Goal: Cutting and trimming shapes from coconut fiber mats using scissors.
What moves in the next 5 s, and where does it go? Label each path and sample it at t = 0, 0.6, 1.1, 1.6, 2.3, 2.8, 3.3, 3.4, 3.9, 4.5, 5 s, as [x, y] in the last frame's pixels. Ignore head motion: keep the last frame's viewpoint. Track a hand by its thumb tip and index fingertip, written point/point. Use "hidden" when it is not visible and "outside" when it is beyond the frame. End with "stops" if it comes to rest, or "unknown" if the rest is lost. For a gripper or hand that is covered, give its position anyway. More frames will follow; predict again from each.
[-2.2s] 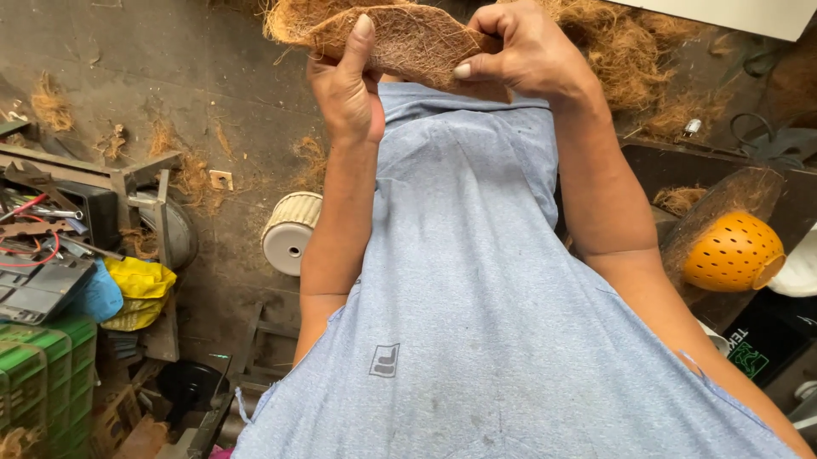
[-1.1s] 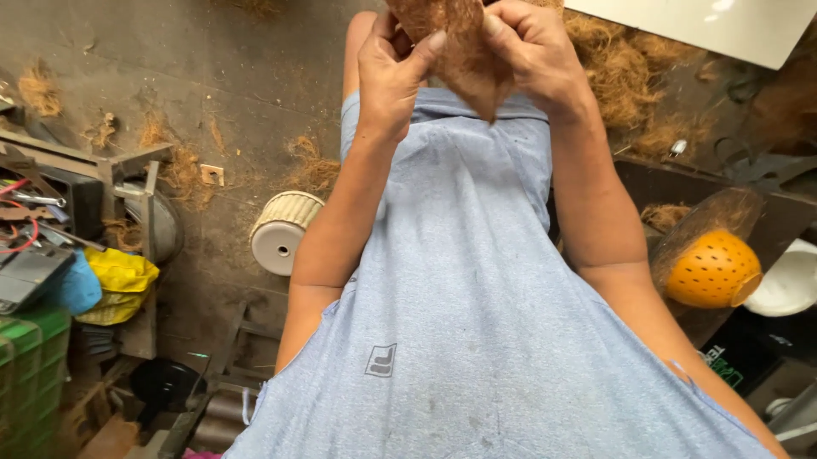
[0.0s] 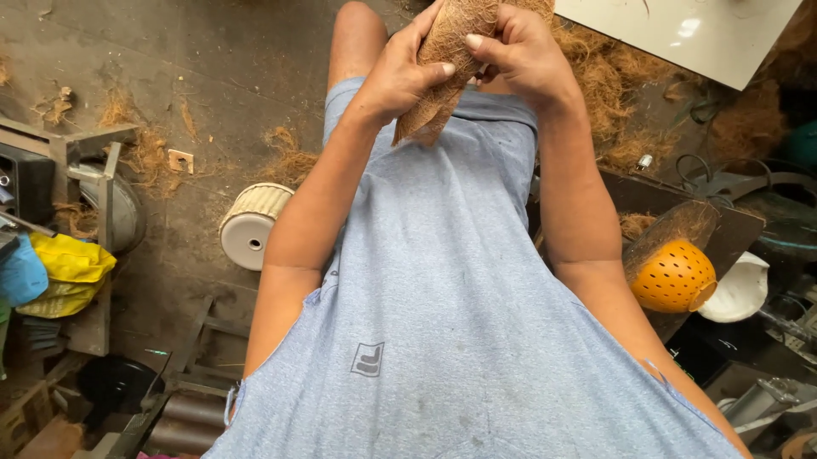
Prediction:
folded coconut fiber mat: [449, 54] [452, 55] [451, 55] [450, 62] [454, 57] [457, 40] [454, 31] [455, 29] [460, 28] [457, 35] [444, 15]
left hand: [452, 71]/[465, 3] [455, 83]/[463, 2] [455, 95]/outside [452, 102]/[451, 5] [453, 18]/[451, 7] outside outside outside outside outside [449, 8]/outside
right hand: [462, 40]/[469, 43] [464, 42]/[461, 25] [466, 36]/[463, 18] [467, 41]/[476, 31] [460, 58]/outside [464, 51]/[468, 36] [476, 40]/[483, 34] [477, 40]/[486, 31] [480, 35]/[486, 33] [474, 47]/[489, 46] [473, 55]/[478, 51]

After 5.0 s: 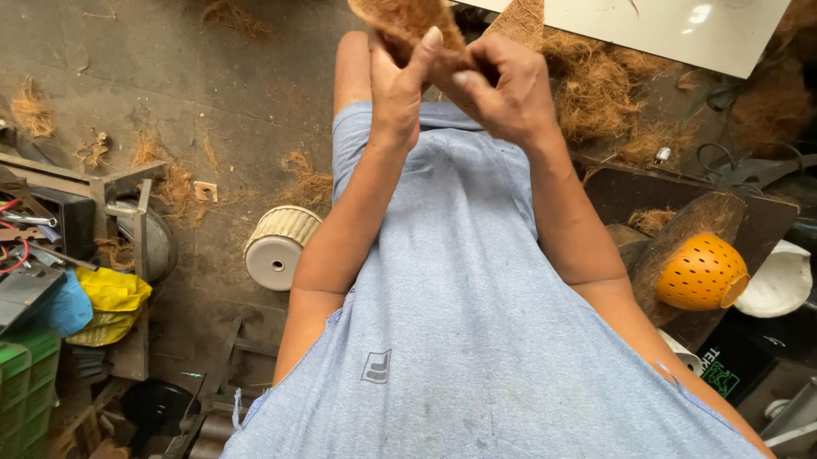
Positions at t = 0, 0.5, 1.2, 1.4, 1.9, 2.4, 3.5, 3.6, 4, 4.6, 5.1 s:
folded coconut fiber mat: [431, 41] [454, 54] [475, 59] [465, 58] [437, 77] [447, 53] [410, 40] [410, 39] [414, 47] [418, 63] [414, 37]
left hand: [434, 35]/[406, 11] [427, 66]/[427, 40] [454, 69]/[459, 43] [459, 60]/[447, 51] [424, 33]/[419, 26] [464, 73]/[447, 45] [376, 32]/[382, 38] [377, 33]/[385, 47] [387, 42]/[387, 38] [367, 47]/[369, 61] [431, 58]/[409, 34]
right hand: [463, 74]/[467, 70] [493, 36]/[499, 55] [498, 24]/[500, 47] [484, 44]/[474, 19] [450, 103]/[456, 56] [457, 71]/[462, 58] [489, 69]/[523, 35] [491, 71]/[525, 37] [488, 35]/outside [452, 64]/[459, 61] [450, 48]/[462, 53]

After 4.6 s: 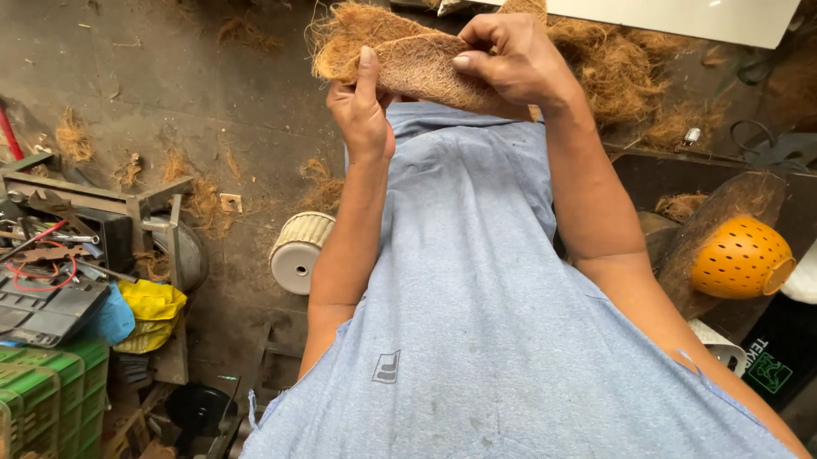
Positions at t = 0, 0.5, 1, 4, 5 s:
folded coconut fiber mat: [419, 64] [413, 38] [418, 51] [426, 48] [436, 53]
red-handled scissors: hidden hidden hidden outside [487, 74]
left hand: [367, 52]/[371, 66] [431, 58]/[408, 36] [425, 41]/[400, 9] outside outside
right hand: [453, 61]/[460, 58] [450, 46]/[461, 50] [460, 39]/[448, 38] outside [494, 132]/[495, 110]

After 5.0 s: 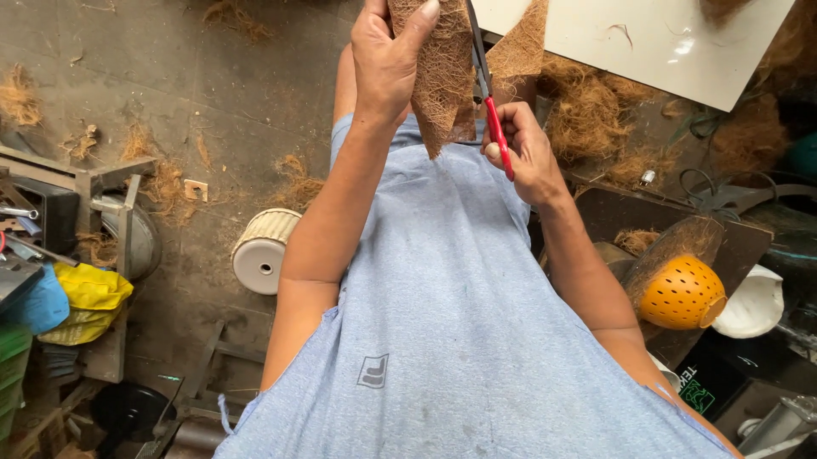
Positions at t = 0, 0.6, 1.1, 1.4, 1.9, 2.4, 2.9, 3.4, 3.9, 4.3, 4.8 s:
folded coconut fiber mat: [442, 64] [440, 69] [451, 69] [453, 69] [457, 77] [454, 79] [456, 88] [457, 96] [465, 102] [479, 87] [499, 56]
red-handled scissors: [486, 92] [488, 94] [494, 92] [496, 92] [499, 97] [497, 100] [499, 105] [503, 103] [509, 96] [524, 72] [547, 43]
left hand: [434, 6]/outside [436, 13]/outside [449, 21]/outside [452, 24]/[440, 1] [462, 41]/[453, 24] [443, 2]/[427, 42] [453, 9]/[459, 25] [450, 14]/[465, 9] [463, 22]/[468, 33] outside/[490, 15] outside
right hand: [488, 148]/[489, 127] [489, 155]/[495, 130] [492, 155]/[498, 131] [495, 157]/[502, 134] [498, 156]/[506, 133] [499, 162]/[504, 136] [500, 166]/[506, 139] [506, 162]/[514, 138] [511, 157]/[517, 132] [523, 137]/[530, 115] [541, 108]/[550, 87]

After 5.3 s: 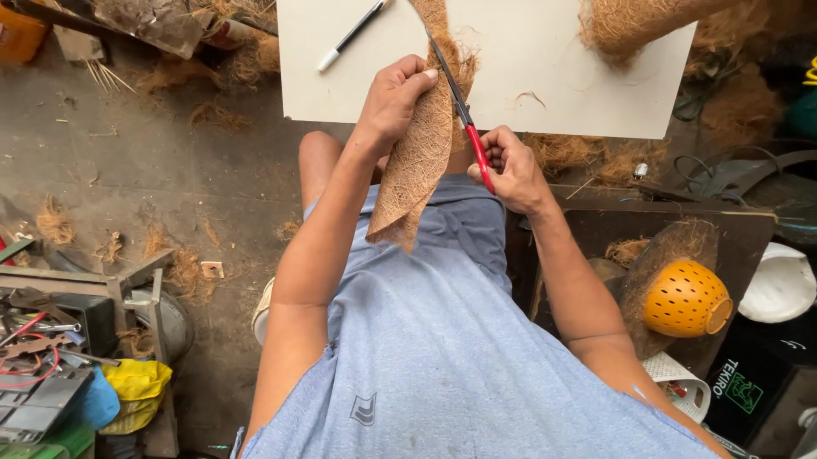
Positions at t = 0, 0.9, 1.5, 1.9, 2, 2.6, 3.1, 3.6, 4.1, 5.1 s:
folded coconut fiber mat: [419, 150] [346, 111] [314, 131] [310, 131] [308, 131] [269, 117] [291, 126] [296, 131] [300, 138] [327, 134]
red-handled scissors: [466, 119] [446, 89] [462, 108] [451, 97] [447, 96] [422, 158] [401, 196] [397, 196] [401, 194] [410, 188]
left hand: [435, 74]/[425, 90] [262, 88]/[278, 91] [367, 141]/[362, 150] [369, 143]/[364, 159] [366, 142]/[356, 155] [337, 122]/[312, 129] [331, 128]/[298, 124] [325, 131]/[296, 128] [335, 139]/[296, 132] [356, 144]/[310, 124]
right hand: [470, 172]/[478, 154] [434, 154]/[452, 121] [438, 159]/[453, 141] [417, 146]/[440, 132] [412, 146]/[438, 129] [431, 210]/[434, 187] [414, 248]/[415, 215] [408, 244]/[415, 220] [413, 244]/[417, 222] [422, 237]/[428, 217]

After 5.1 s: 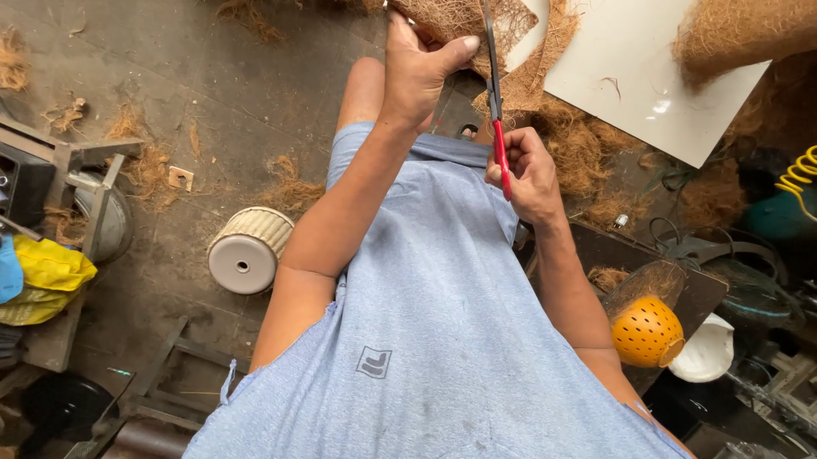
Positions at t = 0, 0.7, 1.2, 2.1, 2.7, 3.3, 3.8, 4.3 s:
folded coconut fiber mat: [449, 18] [466, 24] [478, 26] [502, 4] [511, 0] outside [516, 3] [522, 12]
red-handled scissors: [495, 115] [505, 111] [511, 100] [537, 79] [545, 78] [549, 81] [554, 82] [560, 77]
left hand: [474, 39]/[436, 1] [491, 63]/[459, 15] [498, 76]/[476, 25] [513, 83]/[505, 30] [515, 87]/[511, 31] [512, 92]/[508, 34] [513, 99]/[513, 41] [520, 109]/[518, 50]
right hand: [488, 168]/[498, 151] [495, 163]/[506, 146] [501, 150]/[512, 138] [525, 130]/[534, 118] [533, 130]/[543, 118] [536, 134]/[547, 121] [541, 135]/[551, 121] [547, 132]/[555, 118]

